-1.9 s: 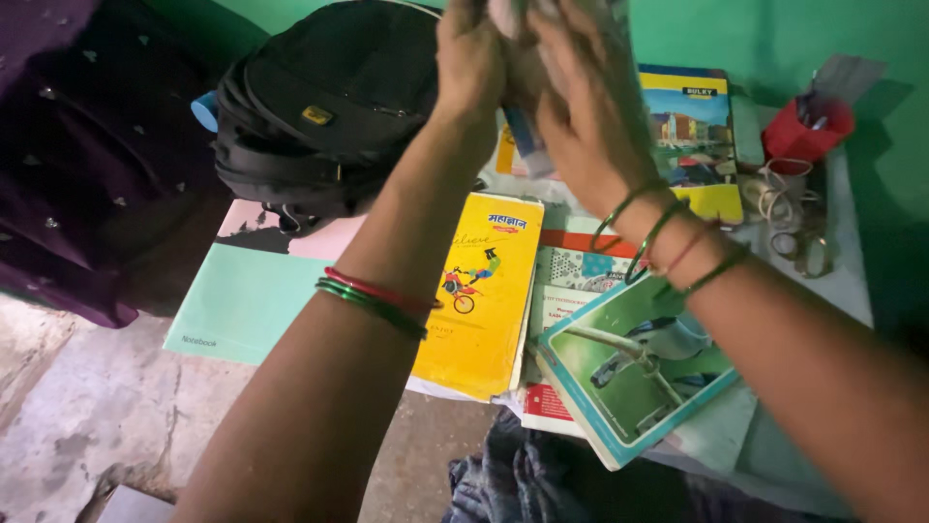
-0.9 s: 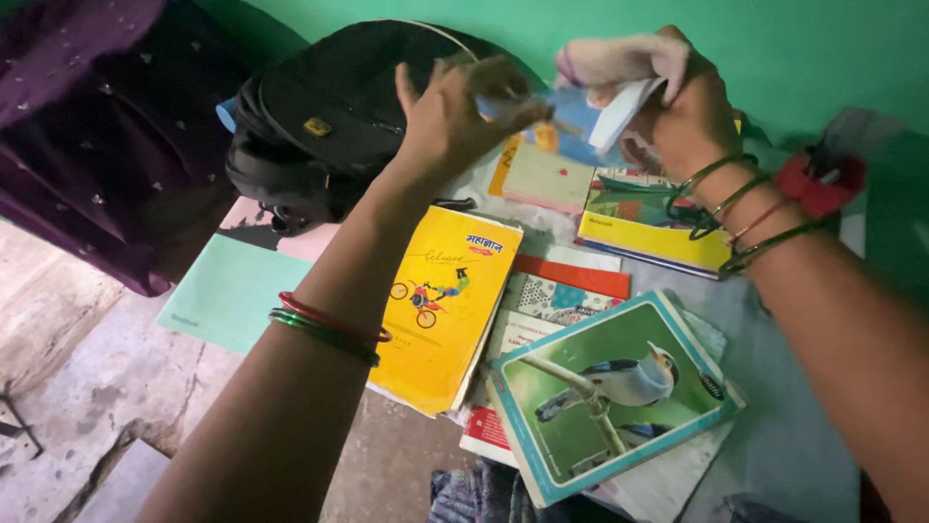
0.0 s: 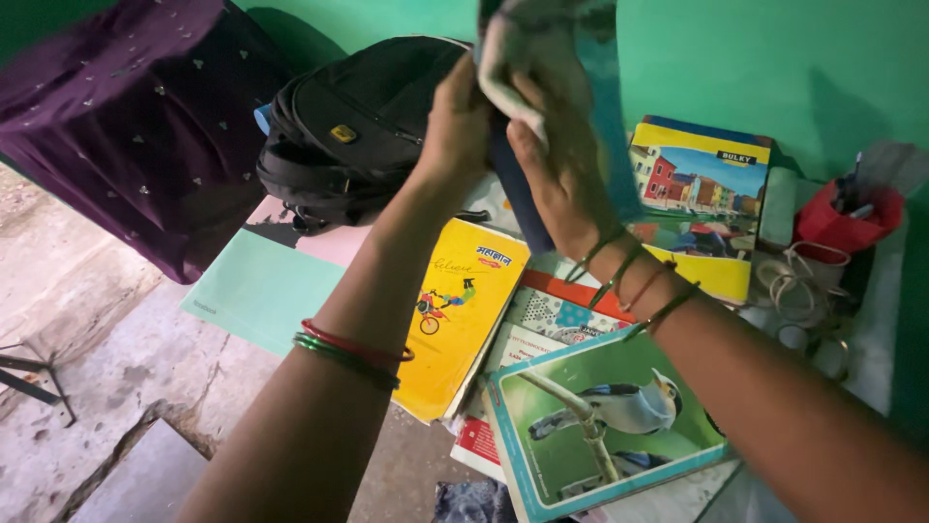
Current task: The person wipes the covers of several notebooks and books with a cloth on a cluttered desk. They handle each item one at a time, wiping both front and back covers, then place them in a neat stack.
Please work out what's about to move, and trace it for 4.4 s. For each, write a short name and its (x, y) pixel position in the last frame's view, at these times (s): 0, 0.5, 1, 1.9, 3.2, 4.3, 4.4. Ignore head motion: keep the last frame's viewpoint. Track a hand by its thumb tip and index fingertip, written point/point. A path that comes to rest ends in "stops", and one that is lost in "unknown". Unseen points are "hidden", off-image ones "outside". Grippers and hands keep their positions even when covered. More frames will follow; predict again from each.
blue notebook with yellow wheel emblem: (566, 116) (554, 101) (502, 77) (462, 78) (672, 201) stops
pale pink wiping cloth: (525, 65) (525, 80) (559, 65) (484, 206) (455, 271) stops
left hand: (503, 87)/(509, 50) (489, 87)/(495, 45) (439, 47)/(430, 4) (378, 40)/(374, 20) (604, 207)/(606, 169) (624, 258)/(638, 219) (624, 260)/(638, 219)
right hand: (526, 138)/(529, 84) (529, 142)/(519, 88) (529, 113)/(531, 58) (461, 211)/(466, 189) (731, 235)/(744, 187) (648, 268)/(659, 222) (648, 268)/(660, 222)

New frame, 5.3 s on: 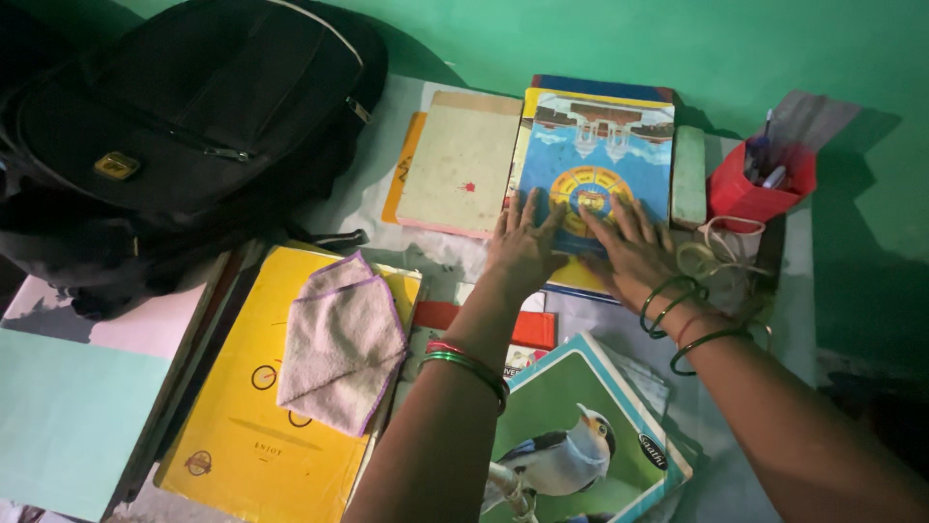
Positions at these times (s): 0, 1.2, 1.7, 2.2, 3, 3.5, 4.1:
blue notebook with yellow wheel emblem: (597, 174) (601, 177) (615, 194) (581, 209) stops
pale pink wiping cloth: (341, 343) (341, 343) (341, 343) (360, 355) (315, 398) (314, 401) (335, 386)
yellow notebook with motorbike picture: (283, 389) (283, 389) (283, 389) (283, 389) (299, 401) (273, 416) (259, 448)
left hand: (567, 262)/(562, 203) (567, 263)/(570, 205) (539, 267)/(541, 221) (353, 334)/(338, 286) (320, 349)/(274, 305) (302, 342)/(251, 303) (311, 328)/(292, 279)
right hand: (581, 262)/(583, 210) (583, 261)/(588, 208) (571, 265)/(583, 218) (382, 380)/(365, 320) (345, 416)/(331, 391) (345, 422)/(321, 385) (341, 353)/(358, 317)

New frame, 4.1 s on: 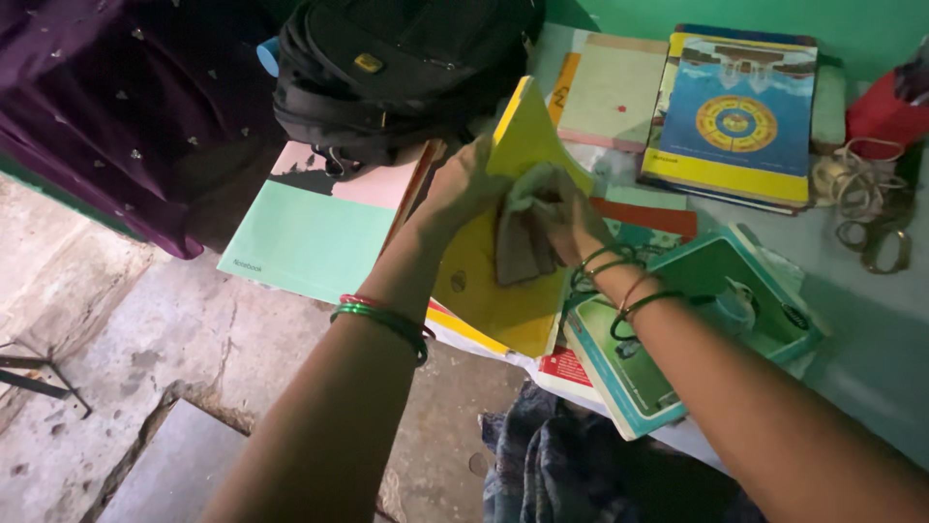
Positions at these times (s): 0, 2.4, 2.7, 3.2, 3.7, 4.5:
pale pink wiping cloth: (528, 222) outside outside outside outside (510, 167)
yellow notebook with motorbike picture: (511, 225) outside outside outside outside (529, 154)
left hand: (515, 172)/(496, 136) outside outside outside outside (494, 138)/(489, 121)
right hand: (531, 200)/(539, 178) outside outside outside outside (510, 201)/(509, 162)

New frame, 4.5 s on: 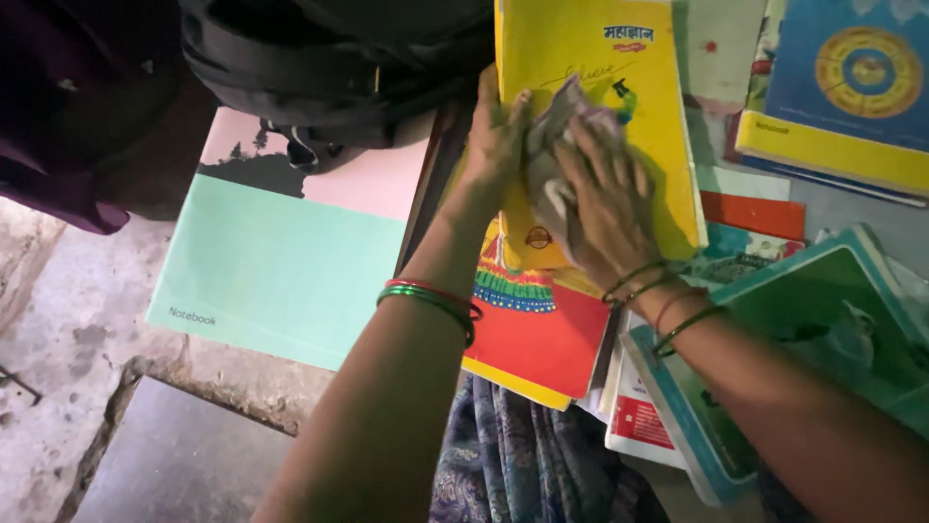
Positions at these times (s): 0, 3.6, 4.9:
pale pink wiping cloth: (569, 153) hidden (549, 136)
yellow notebook with motorbike picture: (598, 131) (601, 147) (606, 154)
left hand: (527, 93)/(519, 64) (508, 100)/(512, 86) (498, 102)/(513, 95)

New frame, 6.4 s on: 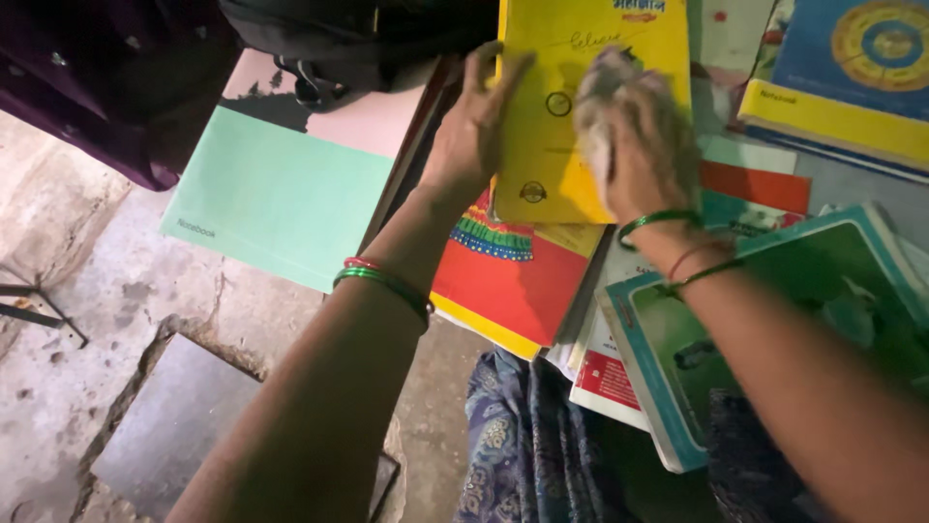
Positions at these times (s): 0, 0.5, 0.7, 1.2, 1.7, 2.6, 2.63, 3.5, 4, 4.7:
pale pink wiping cloth: (613, 109) (650, 101) outside (651, 4) (590, 54) outside outside (649, 27) (562, 124) (623, 91)
yellow notebook with motorbike picture: (592, 105) (588, 73) outside (623, 43) (586, 82) (591, 86) (590, 86) (586, 85) (602, 96) (610, 95)
left hand: (511, 119)/(524, 56) (546, 117)/(579, 78) outside outside (502, 52)/(485, 19) (501, 16)/(499, 17) (500, 16)/(499, 18) (504, 29)/(500, 20) (504, 64)/(507, 57) (527, 39)/(495, 10)
right hand: (595, 137)/(601, 106) (669, 84)/(665, 62) outside (657, 19)/outside (542, 123)/(537, 67) (534, 2)/outside outside (595, 84)/(603, 20) (524, 211)/(528, 145) (578, 175)/(578, 110)

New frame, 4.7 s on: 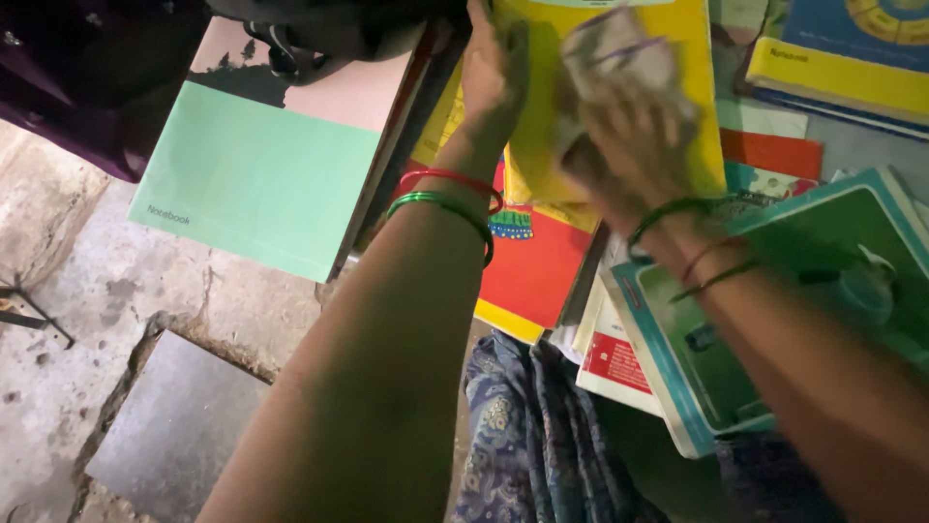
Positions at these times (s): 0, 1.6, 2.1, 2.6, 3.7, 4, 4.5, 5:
pale pink wiping cloth: (624, 76) (577, 2) (616, 0) (675, 46) (692, 89) (658, 90) (595, 51) hidden
yellow notebook with motorbike picture: (610, 80) (609, 78) (608, 78) (611, 89) (609, 94) (610, 94) (619, 101) (624, 88)
left hand: (522, 22)/outside outside/(500, 2) outside (531, 23)/outside (512, 35)/outside (512, 35)/outside (500, 10)/outside (517, 27)/outside
right hand: (578, 164)/(577, 96) outside/(570, 27) (611, 3)/(610, 10) (636, 74)/(643, 17) (614, 138)/(643, 72) (598, 142)/(625, 79) (541, 116)/(553, 57) (606, 24)/outside

